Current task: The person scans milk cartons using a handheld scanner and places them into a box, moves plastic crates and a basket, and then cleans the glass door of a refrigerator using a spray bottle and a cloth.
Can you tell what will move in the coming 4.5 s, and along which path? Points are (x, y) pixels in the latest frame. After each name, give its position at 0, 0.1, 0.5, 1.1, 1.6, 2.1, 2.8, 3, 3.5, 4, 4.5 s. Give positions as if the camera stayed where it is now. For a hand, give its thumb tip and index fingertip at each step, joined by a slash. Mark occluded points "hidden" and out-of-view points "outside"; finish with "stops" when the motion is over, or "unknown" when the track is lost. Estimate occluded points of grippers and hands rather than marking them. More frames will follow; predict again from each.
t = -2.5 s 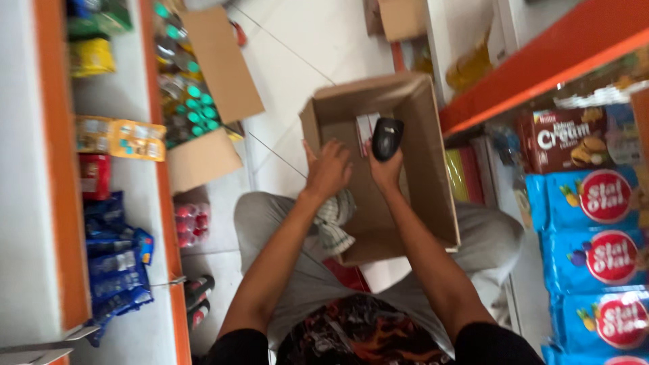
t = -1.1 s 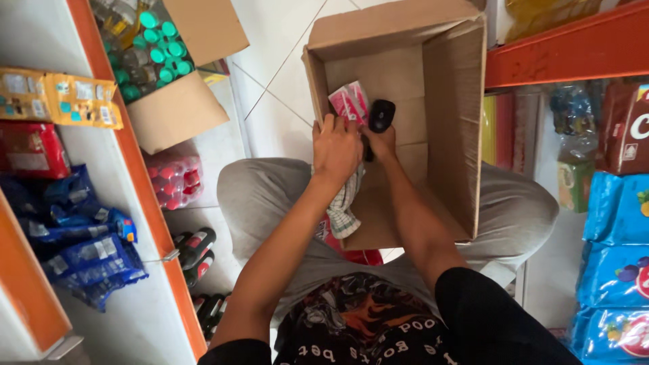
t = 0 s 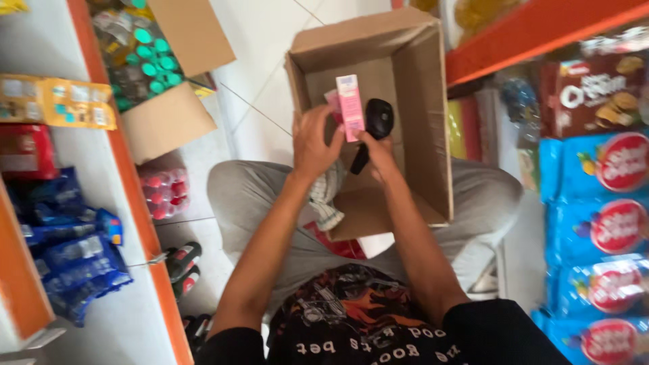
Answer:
black handheld barcode scanner: (378, 119) (376, 129) (361, 156) (324, 185) (354, 159) (333, 156) (20, 243) outside hidden hidden hidden
pink milk carton: (351, 107) (343, 125) (311, 184) (286, 178) (283, 225) (217, 254) outside outside hidden hidden hidden
open cardboard box: (370, 127) (353, 160) stops
left hand: (343, 128)/(331, 105) (338, 129)/(317, 99) (316, 156)/(312, 132) (306, 162)/(295, 138) (306, 187)/(299, 156) (240, 225)/(189, 169) outside outside outside outside outside
right hand: (357, 134)/(359, 130) (353, 148)/(360, 136) (342, 181)/(343, 166) (304, 213)/(311, 199) (319, 183)/(328, 161) (301, 196)/(309, 145) (20, 305)/outside outside unknown

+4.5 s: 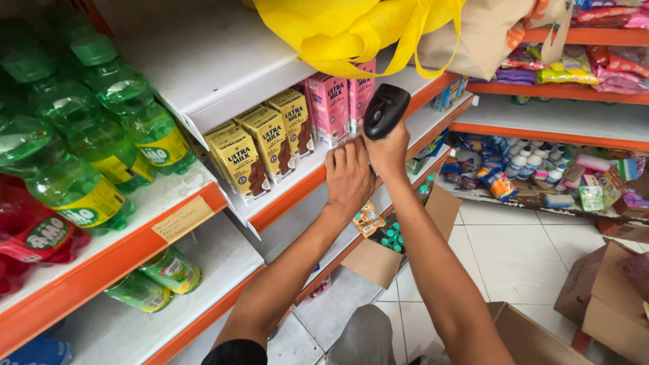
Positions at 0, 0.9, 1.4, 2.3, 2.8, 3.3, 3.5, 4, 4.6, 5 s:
black handheld barcode scanner: (385, 111) (485, 255) outside outside outside outside outside outside outside outside
open cardboard box: (527, 340) (527, 340) outside outside outside outside stops
left hand: (380, 169)/(356, 136) (451, 251)/(456, 225) outside/(509, 344) outside/(507, 355) (497, 348)/(525, 338) (496, 362)/(491, 329) outside/(491, 356) outside/(491, 358) outside/(484, 360) (436, 347)/(447, 353)
right hand: (360, 121)/(375, 114) (449, 247)/(465, 235) outside outside outside outside outside outside outside outside

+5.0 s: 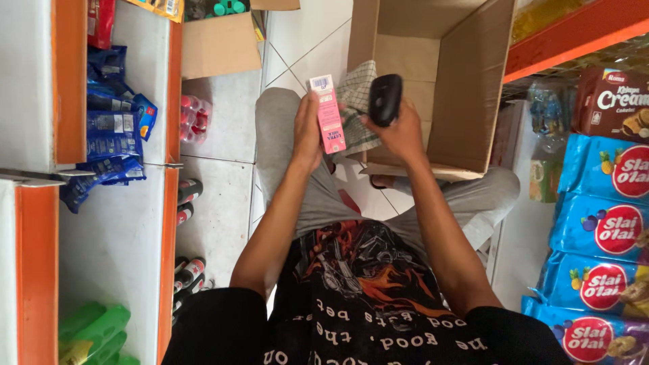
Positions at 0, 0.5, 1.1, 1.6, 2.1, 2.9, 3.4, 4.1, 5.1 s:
black handheld barcode scanner: (384, 99) (394, 105) (380, 106) (388, 104) (361, 141) (363, 139) (368, 137) (435, 72) (402, 69)
pink milk carton: (328, 114) (333, 116) (331, 124) (337, 129) (339, 100) (342, 99) (342, 102) (326, 111) (333, 113)
green checked cloth: (356, 103) (363, 119) (360, 138) (367, 147) (310, 93) (346, 76) (350, 79) (369, 89) (353, 96)
left hand: (313, 97)/(328, 93) (320, 106)/(329, 103) (316, 105)/(339, 101) (337, 123)/(348, 110) (353, 109)/(331, 86) (355, 111)/(337, 88) (347, 116)/(335, 91) (319, 101)/(328, 90) (328, 140)/(307, 87)
right hand: (363, 120)/(384, 104) (369, 131)/(377, 110) (352, 133)/(364, 109) (360, 124)/(367, 120) (337, 164)/(343, 152) (337, 160)/(345, 153) (343, 157)/(349, 149) (400, 86)/(410, 88) (362, 97)/(372, 71)

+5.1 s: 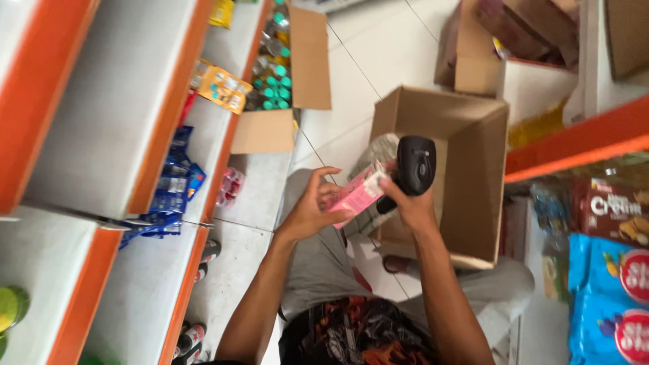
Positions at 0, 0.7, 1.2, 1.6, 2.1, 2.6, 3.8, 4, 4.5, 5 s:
black handheld barcode scanner: (415, 165) (262, 113) outside outside outside outside (457, 173) (549, 160) outside outside
pink milk carton: (357, 194) (179, 123) outside outside outside outside hidden hidden hidden hidden
green checked cloth: (373, 160) (373, 160) (373, 160) (373, 160) (373, 160) (373, 160) (409, 167) (462, 194) (617, 334) outside
left hand: (350, 215)/(336, 172) (197, 122)/(120, 49) (90, 54)/outside (93, 35)/outside (94, 26)/(46, 14) (158, 57)/(113, 20) (416, 171)/(411, 167) (465, 147)/(454, 150) outside outside
right hand: (381, 183)/(390, 164) (235, 165)/(240, 132) outside outside outside (149, 7)/outside (428, 181)/(434, 187) (504, 162)/(526, 160) outside outside

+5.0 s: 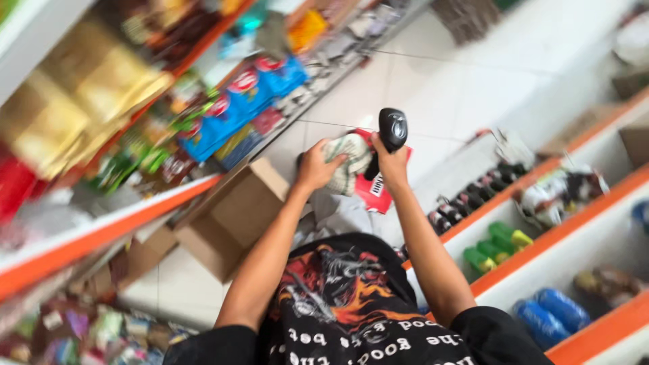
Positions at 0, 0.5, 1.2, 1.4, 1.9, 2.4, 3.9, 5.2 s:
black handheld barcode scanner: (392, 129) (424, 192) (438, 162) (467, 132) (583, 105) outside outside outside
green checked cloth: (346, 162) (382, 174) (393, 145) (411, 117) (534, 49) outside outside outside
red Bintang plastic crate: (375, 172) (376, 171) (381, 150) (399, 124) (474, 103) (583, 60) (605, 16) outside
left hand: (346, 157)/(338, 147) (374, 172)/(367, 170) (382, 139)/(378, 140) (399, 106)/(387, 104) (512, 38)/(495, 40) outside outside outside
right hand: (376, 136)/(378, 138) (402, 196)/(401, 202) (413, 173)/(413, 178) (440, 143)/(440, 150) (529, 125)/(524, 130) outside outside outside

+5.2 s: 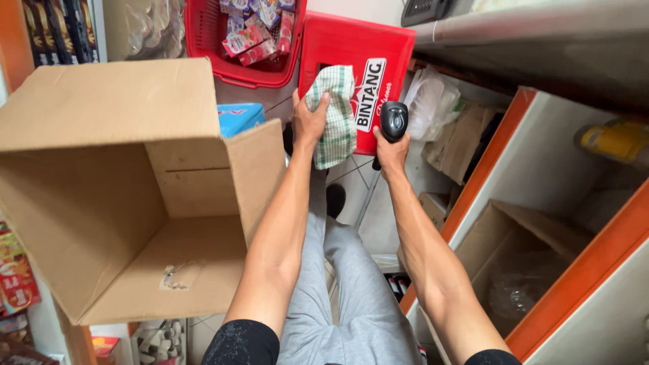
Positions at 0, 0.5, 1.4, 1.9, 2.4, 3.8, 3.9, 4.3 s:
black handheld barcode scanner: (393, 122) (384, 43) outside outside outside outside stops
green checked cloth: (333, 115) (323, 48) outside outside outside outside stops
red Bintang plastic crate: (355, 83) (368, 42) (372, 40) (372, 40) (372, 40) (372, 40) (372, 40) hidden
red plastic shopping basket: (244, 35) (244, 35) (257, 18) (261, 32) (260, 11) outside outside (376, 4)
left hand: (326, 96)/(316, 88) (322, 56)/(313, 58) (272, 66)/(260, 76) (260, 70)/(243, 90) (257, 67)/(245, 90) (234, 0)/(240, 15) (248, 2)/(256, 23) (291, 92)/(270, 82)
right hand: (375, 129)/(394, 126) (371, 74)/(380, 77) (331, 21)/(338, 20) outside (257, 25)/(279, 11) outside outside (443, 52)/(450, 31)

